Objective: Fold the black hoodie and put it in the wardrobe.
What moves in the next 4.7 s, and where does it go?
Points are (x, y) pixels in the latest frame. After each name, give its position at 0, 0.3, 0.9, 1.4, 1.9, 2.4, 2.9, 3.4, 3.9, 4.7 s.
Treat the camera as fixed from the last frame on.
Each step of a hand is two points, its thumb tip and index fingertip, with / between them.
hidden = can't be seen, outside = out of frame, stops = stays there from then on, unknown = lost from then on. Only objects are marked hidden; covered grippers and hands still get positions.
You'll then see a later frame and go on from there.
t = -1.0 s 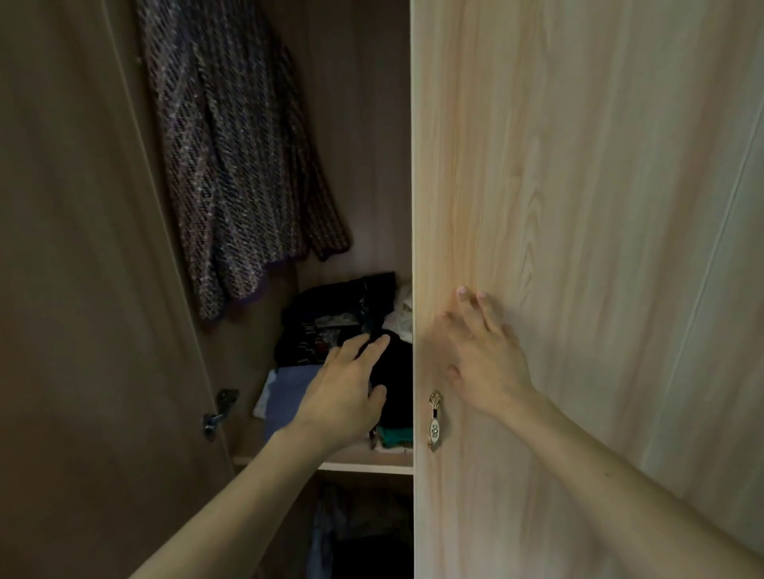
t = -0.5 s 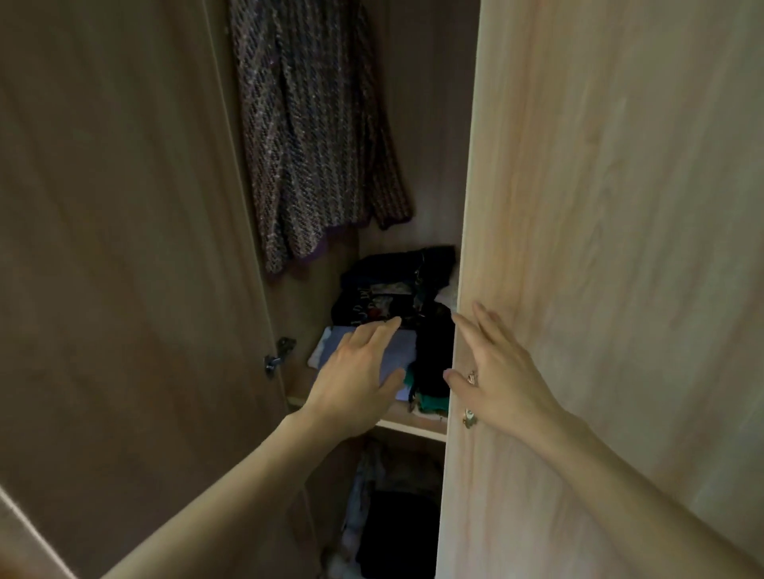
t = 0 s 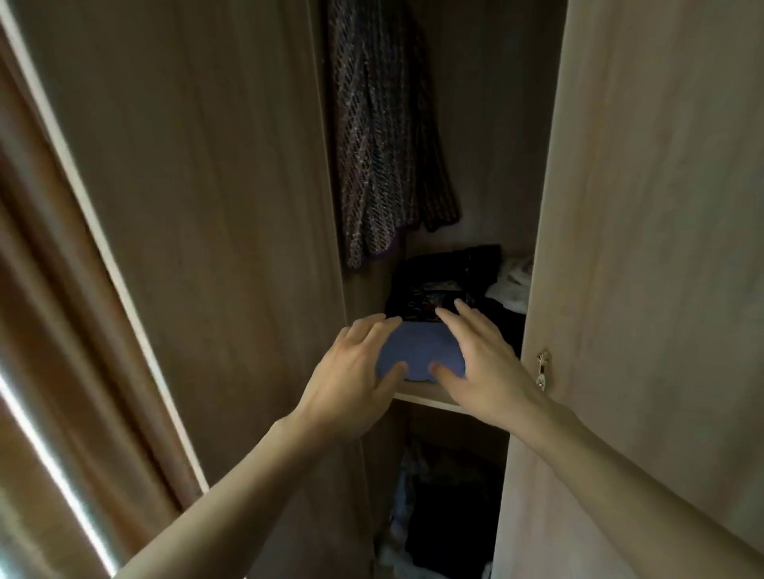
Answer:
light wood wardrobe door with metal handle: (221, 269) (221, 269) (221, 269) (252, 255) (321, 246) (382, 238) (404, 231) (409, 227) (411, 213) (403, 219)
left hand: (404, 359)/(397, 315) (290, 388)/(295, 340) (122, 351)/(85, 270) (148, 365)/(119, 292) (246, 379)/(283, 317) (389, 351)/(428, 291) (467, 341)/(489, 281) (488, 342)/(496, 277) (500, 327)/(509, 268) (504, 303)/(513, 252)
right hand: (429, 361)/(439, 304) (327, 390)/(349, 328) (200, 409)/(233, 335) (222, 430)/(243, 355) (318, 410)/(306, 344) (428, 385)/(447, 308) (486, 353)/(510, 287) (505, 336)/(514, 281) (520, 297)/(570, 244) (528, 299)/(584, 247)

